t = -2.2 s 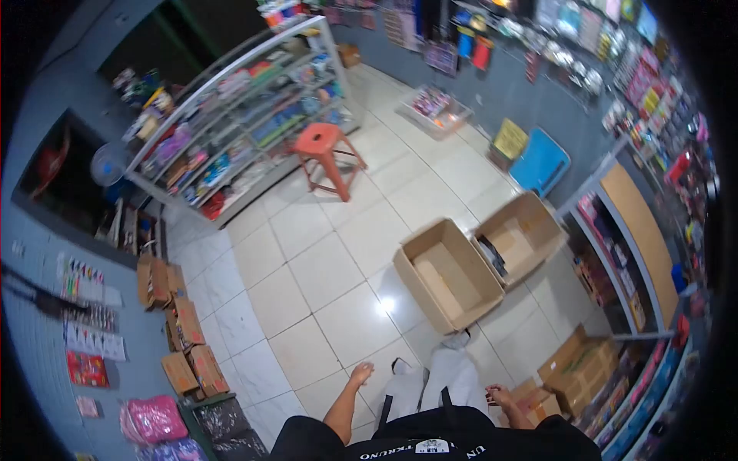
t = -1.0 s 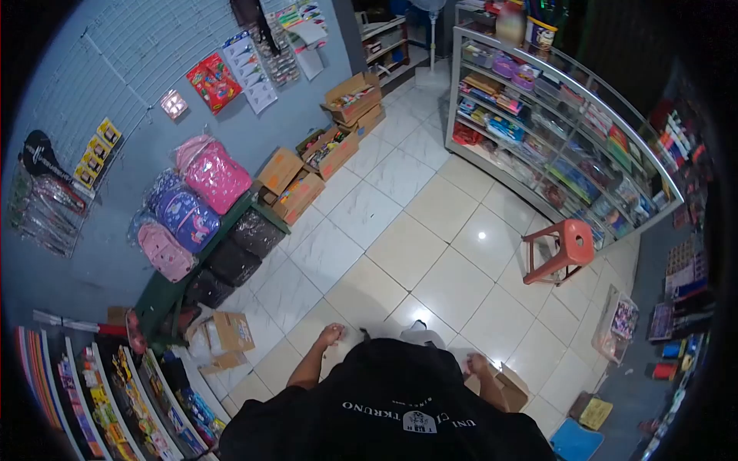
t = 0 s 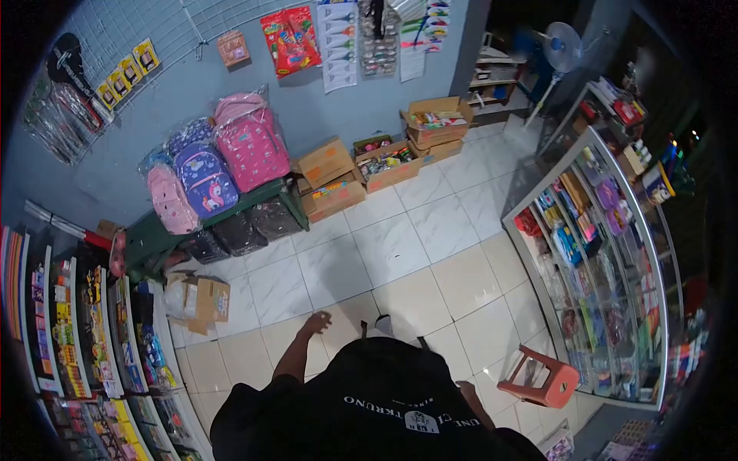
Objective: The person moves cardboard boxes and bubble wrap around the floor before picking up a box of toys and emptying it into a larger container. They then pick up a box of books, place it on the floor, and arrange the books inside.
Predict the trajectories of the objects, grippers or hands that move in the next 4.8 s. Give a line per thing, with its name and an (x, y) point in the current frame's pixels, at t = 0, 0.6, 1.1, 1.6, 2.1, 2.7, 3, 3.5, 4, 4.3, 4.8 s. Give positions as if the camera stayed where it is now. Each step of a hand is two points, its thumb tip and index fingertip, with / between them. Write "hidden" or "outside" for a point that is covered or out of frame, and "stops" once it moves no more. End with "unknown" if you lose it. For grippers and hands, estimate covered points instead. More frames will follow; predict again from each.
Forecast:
small empty cardboard box: (324, 161) (324, 161) (324, 161) (324, 161) (323, 163) (326, 168) (330, 171) (345, 174) (378, 170) (418, 184) (430, 181)
left hand: (331, 315)/(330, 316) (330, 311)/(331, 312) (331, 260)/(334, 265) (314, 225)/(314, 227) (348, 243)/(350, 248) (328, 202)/(329, 204) (331, 193)/(332, 197) (322, 181)/(320, 192) (350, 183)/(351, 190) (350, 224)/(350, 229) (375, 221)/(374, 225)
right hand: (454, 382)/(453, 379) (455, 253)/(452, 256) (408, 175)/(408, 176) (338, 147)/(336, 142) (326, 153)/(323, 147) (341, 162)/(334, 163) (348, 166)/(339, 168) (363, 160)/(350, 162) (396, 164)/(385, 167) (432, 175)/(430, 175) (448, 182)/(446, 183)

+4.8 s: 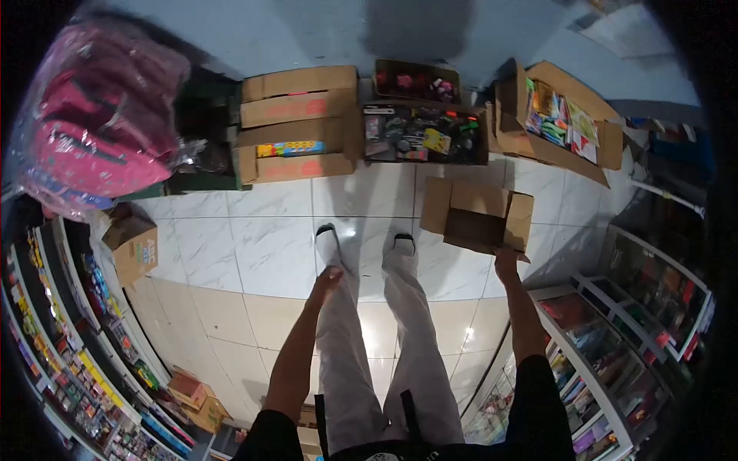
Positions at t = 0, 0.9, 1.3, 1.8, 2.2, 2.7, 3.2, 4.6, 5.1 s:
small empty cardboard box: (476, 217) (481, 243) stops
long cardboard box of assorted toys: (422, 135) (424, 136) (424, 146) (418, 208) (331, 374) outside outside (172, 452) (172, 422)
left hand: (340, 273)/(338, 272) (361, 138)/(352, 138) (358, 144)/(349, 152) (322, 234)/(329, 241) (237, 416)/(256, 406) outside outside outside (189, 438)/(192, 436)
right hand: (499, 255)/(495, 250) (477, 145)/(484, 147) (490, 160)/(490, 163) (516, 206)/(516, 210) (511, 305)/(527, 313) (151, 421)/(162, 414) (131, 446)/(134, 444) (143, 434)/(143, 433) (152, 411)/(150, 406)

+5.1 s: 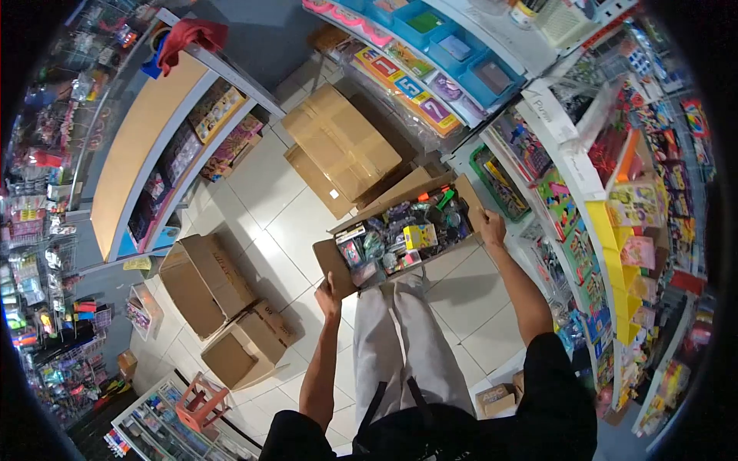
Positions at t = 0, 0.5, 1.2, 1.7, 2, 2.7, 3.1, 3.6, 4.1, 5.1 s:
long cardboard box of assorted toys: (401, 234) (404, 216) (411, 223) stops
worn cardboard box of bubble wrap: (533, 386) (533, 386) (533, 386) (533, 386) (533, 386) (533, 386) (533, 386) (533, 386) (533, 386) (531, 428)
wide-flapped cardboard box of bubble wrap: (497, 399) (497, 399) (497, 399) (497, 399) (497, 399) (497, 399) (497, 399) (493, 401) (481, 392) (448, 432)
left hand: (330, 273)/(331, 287) (347, 256)/(352, 265) (341, 312)/(335, 303) (432, 338)/(423, 335) (487, 390)/(483, 381) (538, 400)/(536, 391) (569, 417)/(568, 413) (563, 401)/(566, 397) (545, 392)/(550, 387) (551, 434)/(557, 427)
right hand: (477, 208)/(485, 217) (471, 186)/(475, 186) (445, 394)/(443, 391) (422, 437)/(423, 432) (402, 438)/(402, 435) (460, 452)/(458, 449) (493, 458)/(492, 454) (502, 430)/(498, 434) (492, 424)/(482, 426) outside/(463, 460)

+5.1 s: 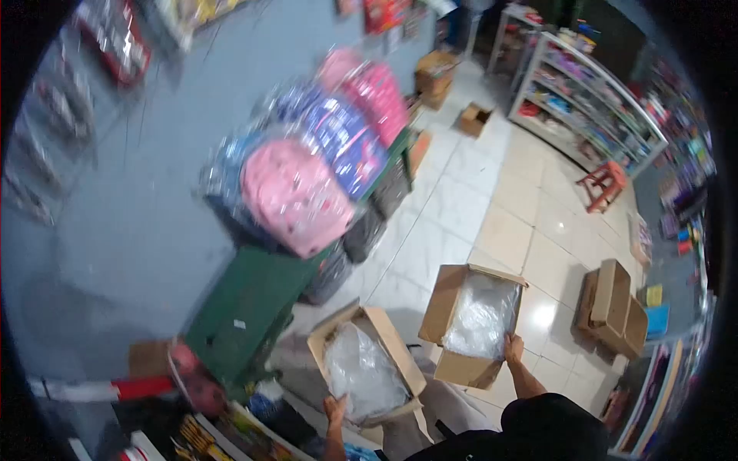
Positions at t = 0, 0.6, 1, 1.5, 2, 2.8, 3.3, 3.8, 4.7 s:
worn cardboard box of bubble wrap: (366, 366) (497, 288) (588, 305) (630, 317) (643, 374) (628, 445) outside stops
wide-flapped cardboard box of bubble wrap: (479, 319) (566, 374) (575, 427) (573, 447) outside outside (597, 460) outside outside
left hand: (347, 392)/(337, 399) (482, 296)/(469, 288) (588, 301)/(581, 294) (634, 299)/(629, 295) (651, 357)/(647, 353) (639, 428)/(638, 423) (618, 452)/(619, 452) (610, 450)/(611, 451) (625, 443)/(627, 439)
right hand: (506, 333)/(509, 338) (576, 413)/(569, 418) (574, 451)/(564, 453) (574, 452)/(563, 452) outside (597, 457)/(590, 452) (611, 448)/(614, 440) (606, 459)/(609, 452) outside

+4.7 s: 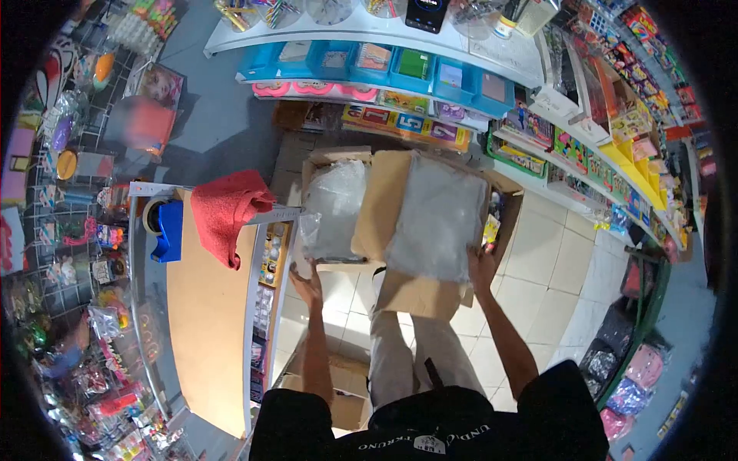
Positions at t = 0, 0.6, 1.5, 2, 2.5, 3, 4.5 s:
wide-flapped cardboard box of bubble wrap: (431, 225) (424, 228) (443, 258) hidden hidden hidden hidden
left hand: (314, 261)/(295, 263) (350, 334)/(342, 331) (425, 315)/(420, 308) (520, 362)/(514, 359) (562, 379)/(560, 371) (566, 408)/(565, 403) (555, 460)/(555, 457)
right hand: (468, 248)/(478, 252) (450, 241)/(459, 236) (468, 408)/(462, 406) (474, 436)/(471, 432) (477, 442)/(476, 439) (492, 444)/(491, 439) outside

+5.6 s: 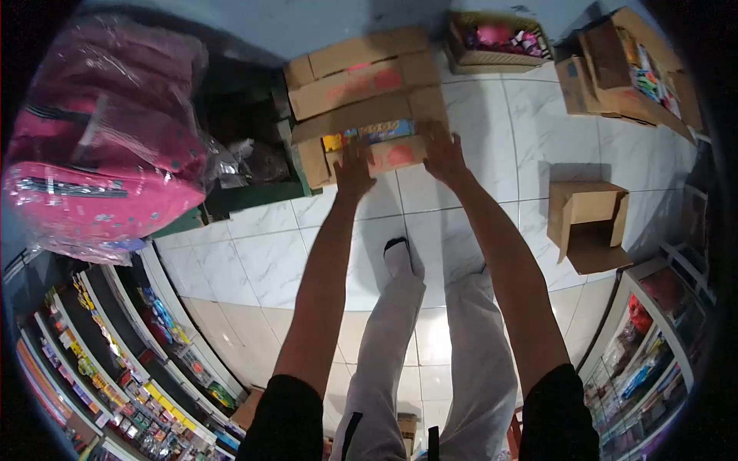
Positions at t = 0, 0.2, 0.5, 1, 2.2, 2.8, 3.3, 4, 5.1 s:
yellow lion picture book: (337, 141) (337, 141) (337, 141) (333, 154) (335, 148) (324, 167) (332, 185) (333, 177) (333, 177)
blue picture book with orange ark: (384, 129) (384, 129) (384, 129) (384, 129) (371, 136) (371, 139) (412, 135) (375, 135) (374, 136)
left hand: (373, 180)/(363, 139) (353, 178)/(347, 150) (355, 188)/(352, 181) (345, 171)/(324, 149) (346, 144)/(313, 114) (323, 180)/(318, 164) (339, 196)/(336, 185) (321, 137)/(312, 121) (338, 98)/(333, 80)
right hand: (427, 152)/(427, 128) (408, 155)/(412, 137) (410, 165)/(428, 155) (438, 147)/(448, 129) (386, 151)/(415, 134) (396, 142)/(407, 129) (444, 133)/(448, 121) (413, 129)/(419, 112) (411, 67)/(398, 48)

